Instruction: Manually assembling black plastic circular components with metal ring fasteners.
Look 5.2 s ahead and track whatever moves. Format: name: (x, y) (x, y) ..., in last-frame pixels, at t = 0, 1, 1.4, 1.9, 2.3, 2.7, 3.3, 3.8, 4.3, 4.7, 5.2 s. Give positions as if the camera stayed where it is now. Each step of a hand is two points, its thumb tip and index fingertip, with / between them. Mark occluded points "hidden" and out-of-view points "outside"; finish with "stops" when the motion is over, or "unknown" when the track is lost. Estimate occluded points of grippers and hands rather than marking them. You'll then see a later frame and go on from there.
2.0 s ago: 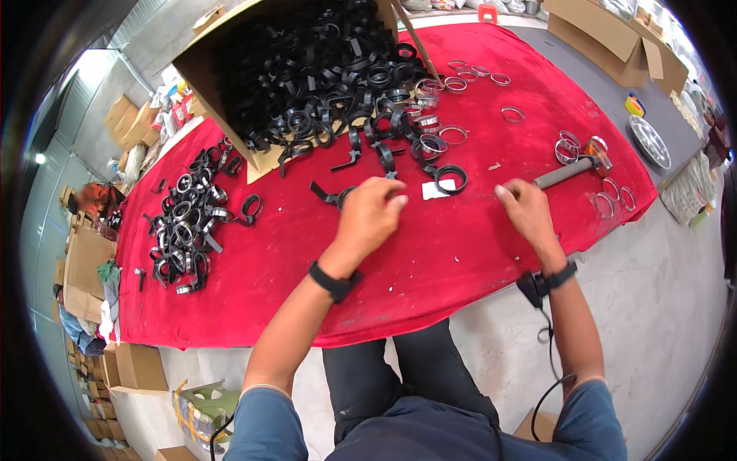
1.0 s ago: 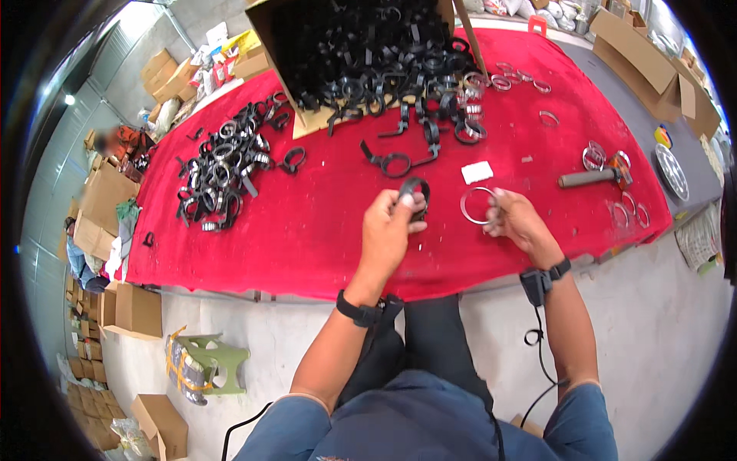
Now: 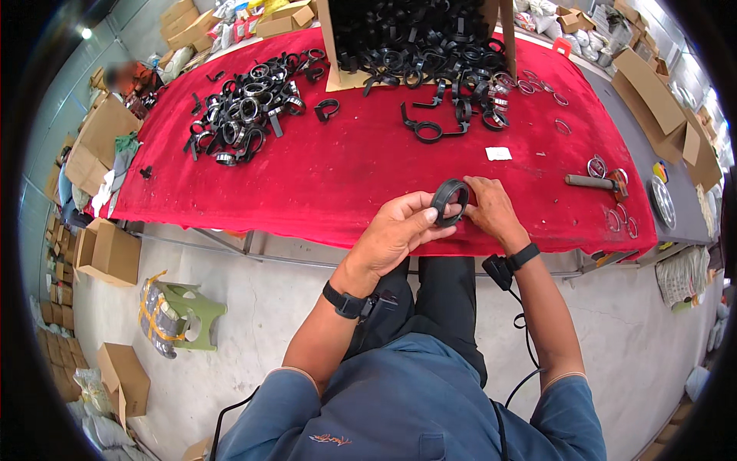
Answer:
black plastic ring clamp: (450, 202) (445, 221) (444, 209) (413, 210) (406, 212) (412, 213) (421, 222) (435, 236) (433, 224) (455, 210) (469, 242)
silver metal ring: (482, 200) (528, 213) (548, 218) (512, 228) (493, 241) (475, 231) (466, 233) (451, 239) (432, 231) (454, 216) (463, 248)
left hand: (432, 206)/(448, 202) (416, 194)/(431, 212) (408, 195)/(442, 199) (383, 197)/(418, 207) (378, 211)/(414, 204) (412, 237)/(412, 181) (428, 267)/(420, 187) (435, 283)/(434, 208) (421, 264)/(425, 200) (434, 231)/(431, 205) (460, 262)/(456, 233)
right hand: (463, 208)/(468, 175) (559, 221)/(530, 182) (583, 215)/(556, 180) (556, 230)/(532, 184) (539, 260)/(518, 226) (497, 254)/(487, 191) (465, 273)/(483, 206) (440, 278)/(456, 227) (428, 264)/(443, 214) (447, 246)/(469, 207) (483, 211)/(481, 229)

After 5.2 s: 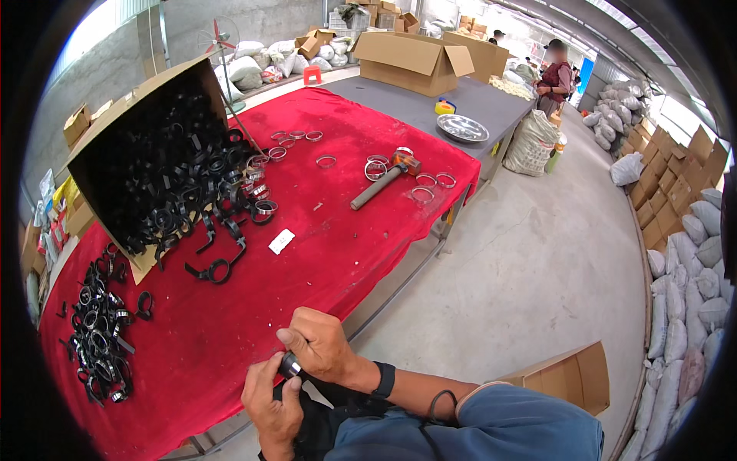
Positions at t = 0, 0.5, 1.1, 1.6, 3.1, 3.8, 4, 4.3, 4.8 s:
black plastic ring clamp: (287, 365) (287, 367) (288, 369) (272, 347) (267, 378) (274, 382) (281, 373) (278, 372) (264, 401)
silver metal ring: (293, 366) (290, 369) (287, 372) (274, 346) (264, 372) hidden hidden hidden (262, 398)
left hand: (303, 375)/(282, 357) (263, 361)/(269, 375) (261, 359)/(278, 369) (273, 351)/(274, 352) (286, 401)/(240, 369) (292, 396)/(247, 367) (295, 389)/(253, 362) (294, 388)/(250, 364) (267, 431)/(239, 398)
right hand: (278, 332)/(295, 338) (267, 342)/(280, 350) (267, 327)/(288, 350) (273, 355)/(268, 331) (273, 383)/(257, 344) (253, 359)/(251, 358) (267, 347)/(260, 352) (264, 346)/(260, 353) (258, 375)/(252, 372)

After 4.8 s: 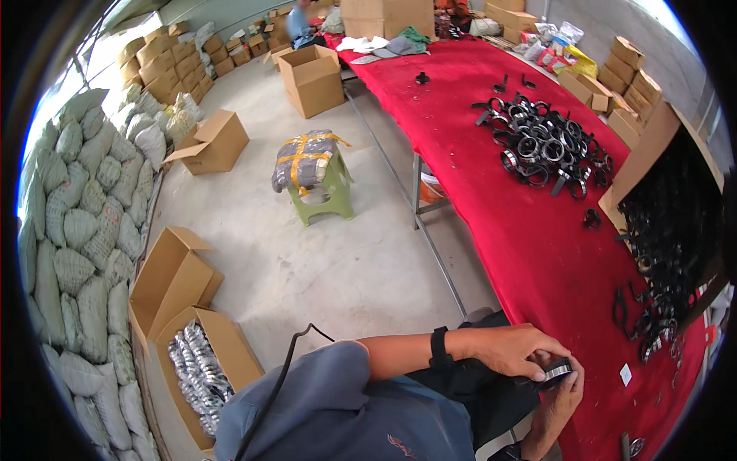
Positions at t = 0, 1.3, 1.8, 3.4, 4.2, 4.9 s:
black plastic ring clamp: (554, 372) (591, 248) (665, 172) (510, 40) (635, 176) (613, 167)
silver metal ring: (557, 372) (592, 246) (669, 177) (509, 39) hidden hidden
left hand: (542, 379)/(569, 355) (592, 236)/(592, 244) (669, 175)/(665, 175) (506, 29)/(512, 50) (655, 172)/(646, 172) (590, 194)/(627, 159)
right hand: (575, 372)/(566, 357) (606, 260)/(594, 254) (661, 194)/(662, 168) (510, 48)/(509, 20) (640, 178)/(637, 184) (648, 161)/(632, 174)

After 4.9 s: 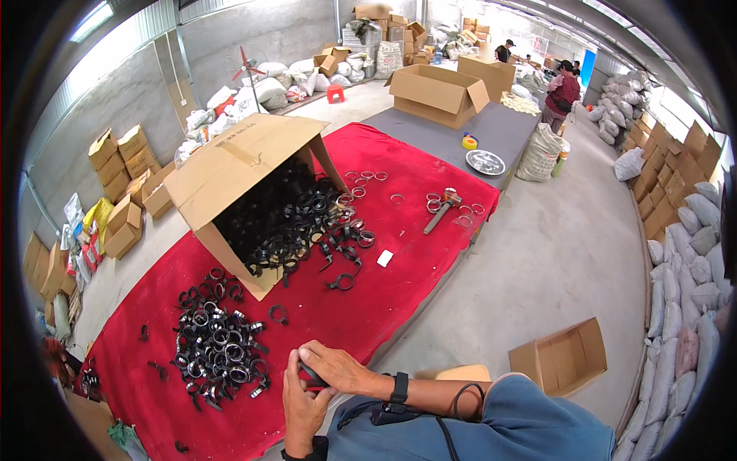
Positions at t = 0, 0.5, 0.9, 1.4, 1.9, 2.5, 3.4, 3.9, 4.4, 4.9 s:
black plastic ring clamp: (311, 375) (295, 382) (284, 387) (270, 399) (264, 406) (296, 373) (307, 372) (302, 360) (300, 357) (293, 345)
silver metal ring: hidden hidden hidden hidden hidden hidden hidden (302, 358) (296, 357) (291, 343)
left hand: (332, 390)/(291, 353) (313, 385)/(275, 364) (300, 392)/(259, 380) (288, 406)/(246, 404) (273, 411)/(235, 406) (310, 384)/(280, 359) (318, 377)/(290, 343) (321, 376)/(285, 338) (306, 377)/(283, 341) (289, 356)/(276, 336)
right hand: (306, 355)/(302, 351) (287, 373)/(280, 365) (255, 368)/(275, 380) (241, 389)/(260, 400) (247, 398)/(256, 403) (286, 355)/(293, 364) (297, 348)/(291, 335) (301, 351)/(290, 337) (300, 346)/(296, 338) (302, 342)/(293, 320)

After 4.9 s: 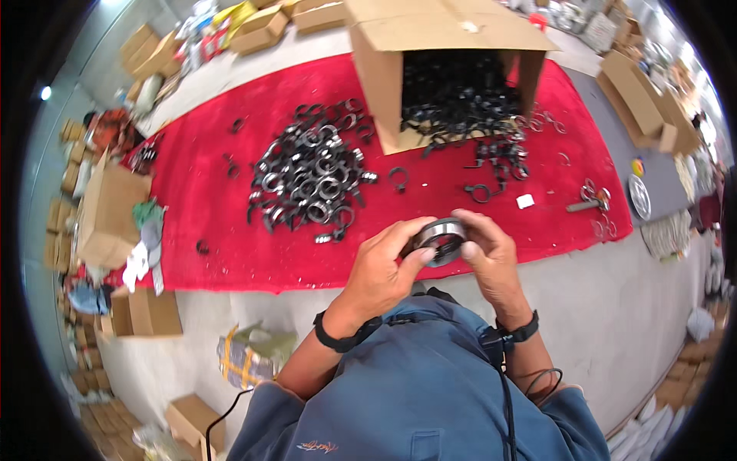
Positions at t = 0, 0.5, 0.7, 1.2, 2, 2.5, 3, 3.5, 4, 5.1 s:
black plastic ring clamp: (440, 242) (395, 233) (378, 234) (336, 270) (334, 270) (327, 270) (315, 269) (323, 257) (334, 248) (347, 212)
silver metal ring: (440, 239) (393, 234) (374, 233) (330, 270) (334, 269) (324, 270) (311, 271) (321, 257) (333, 245) (346, 211)
left hand: (429, 251)/(429, 220) (398, 252)/(388, 214) (385, 256)/(377, 236) (347, 269)/(346, 275) (342, 275)/(351, 275) (343, 279)/(346, 277) (327, 286)/(328, 275) (343, 274)/(333, 258) (348, 265)/(336, 245) (333, 208)/(338, 209)
right hand: (457, 246)/(453, 214) (421, 229)/(414, 203) (399, 225)/(396, 198) (368, 295)/(329, 236) (363, 299)/(338, 231) (355, 302)/(329, 232) (349, 238)/(331, 239) (356, 239)/(345, 225) (358, 239)/(355, 226) (501, 239)/(492, 238)

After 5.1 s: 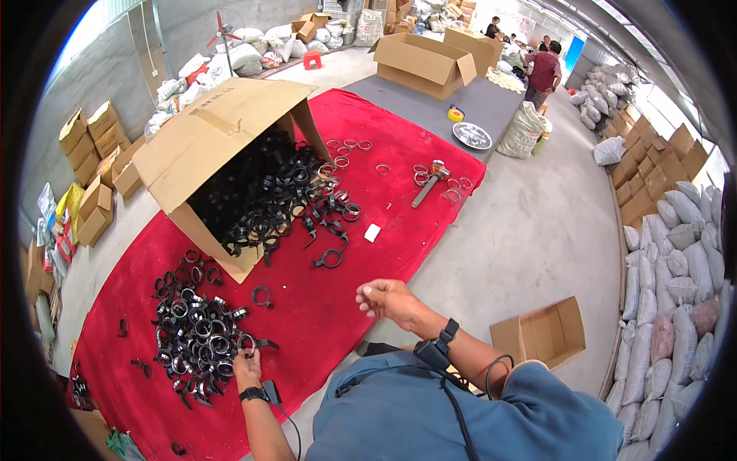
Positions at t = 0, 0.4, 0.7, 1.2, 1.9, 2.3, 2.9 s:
left hand: (238, 347)/(242, 345) (244, 355)/(242, 354) (230, 350)/(229, 347) (260, 328)/(262, 321) (255, 320)/(260, 313) (293, 292)/(283, 270) (290, 282)/(280, 269)
right hand: (364, 287)/(358, 291) (360, 177)/(347, 189) (308, 163)/(295, 176) (188, 228)/(190, 253) (181, 155)/(173, 204) (343, 42)/(361, 54) (266, 83)/(289, 90)

